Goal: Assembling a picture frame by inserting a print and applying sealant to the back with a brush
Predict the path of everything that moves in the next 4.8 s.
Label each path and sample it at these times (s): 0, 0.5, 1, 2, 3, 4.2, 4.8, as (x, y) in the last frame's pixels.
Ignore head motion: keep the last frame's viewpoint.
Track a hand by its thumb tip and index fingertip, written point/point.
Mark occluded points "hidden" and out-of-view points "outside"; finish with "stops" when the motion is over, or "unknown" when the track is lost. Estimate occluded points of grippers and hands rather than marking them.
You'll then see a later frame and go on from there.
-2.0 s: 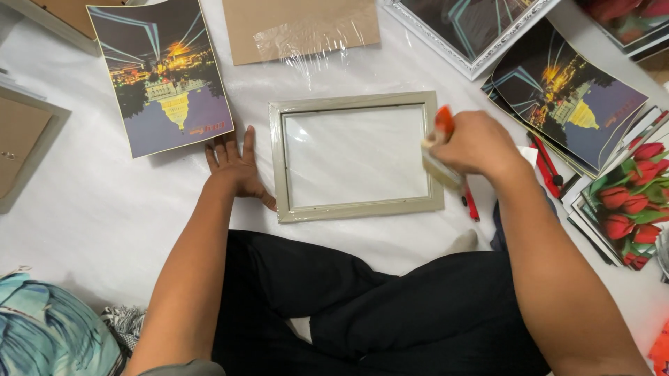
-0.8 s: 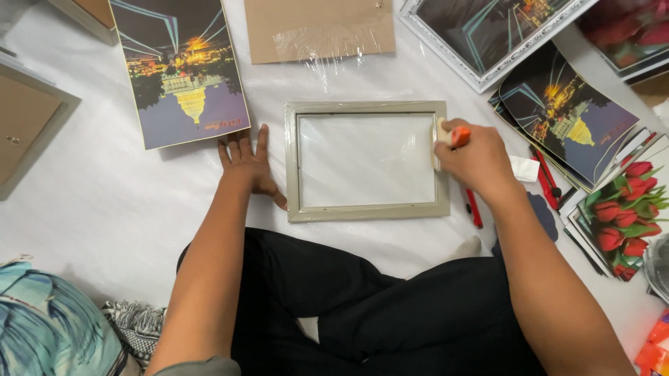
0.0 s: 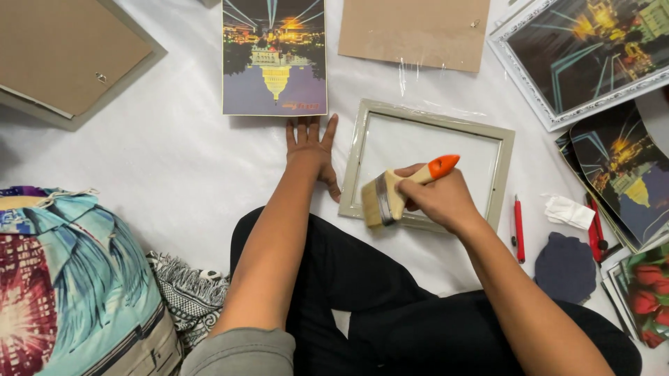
wooden paintbrush with orange handle tip: (403, 186) (403, 188) (400, 184) (440, 151) (429, 151) (517, 173) (506, 198)
right hand: (402, 186)/(400, 172) (399, 187)/(397, 173) (399, 186)/(396, 169) (444, 172)/(428, 150) (435, 164)/(421, 145) (511, 180)/(511, 162) (500, 208)/(500, 189)

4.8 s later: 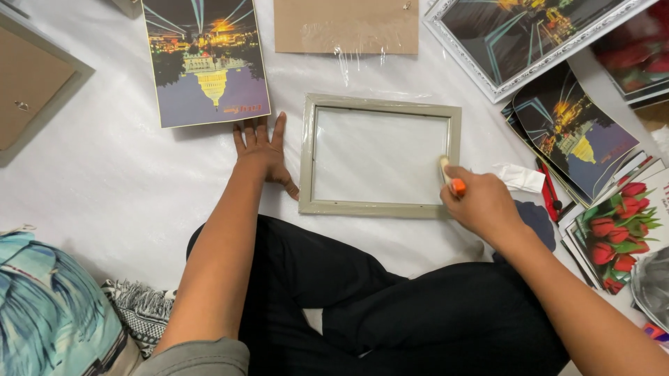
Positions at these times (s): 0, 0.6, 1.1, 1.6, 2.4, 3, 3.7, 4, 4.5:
wooden paintbrush with orange handle tip: (451, 180) (413, 193) (357, 176) (341, 179) (337, 187) (340, 153) (330, 113) (382, 136) (388, 135)
right hand: (446, 190)/(445, 172) (412, 210)/(411, 192) (347, 169)/(370, 182) (331, 176)/(354, 186) (333, 181)/(338, 181) (338, 141)/(344, 144) (333, 120)/(324, 101) (395, 145)/(381, 135) (400, 148)/(384, 135)

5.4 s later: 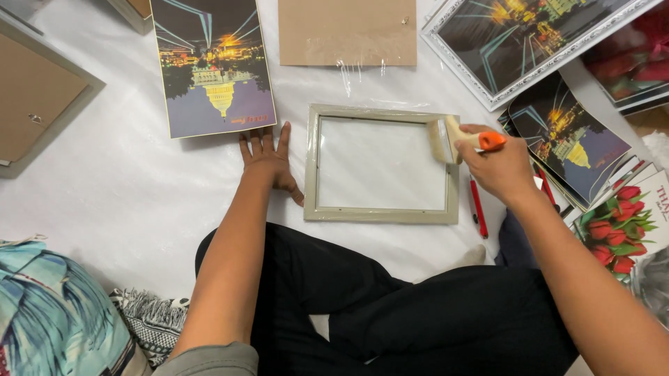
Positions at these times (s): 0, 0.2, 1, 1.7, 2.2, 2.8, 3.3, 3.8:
wooden paintbrush with orange handle tip: (462, 140) (469, 190) (468, 161) (357, 197) (339, 188) (342, 183) (343, 173) (461, 132)
right hand: (463, 149)/(461, 131) (472, 193)/(470, 186) (467, 167)/(467, 153) (365, 203)/(357, 199) (339, 192)/(345, 193) (340, 176)/(351, 181) (337, 163)/(353, 167) (465, 128)/(463, 128)

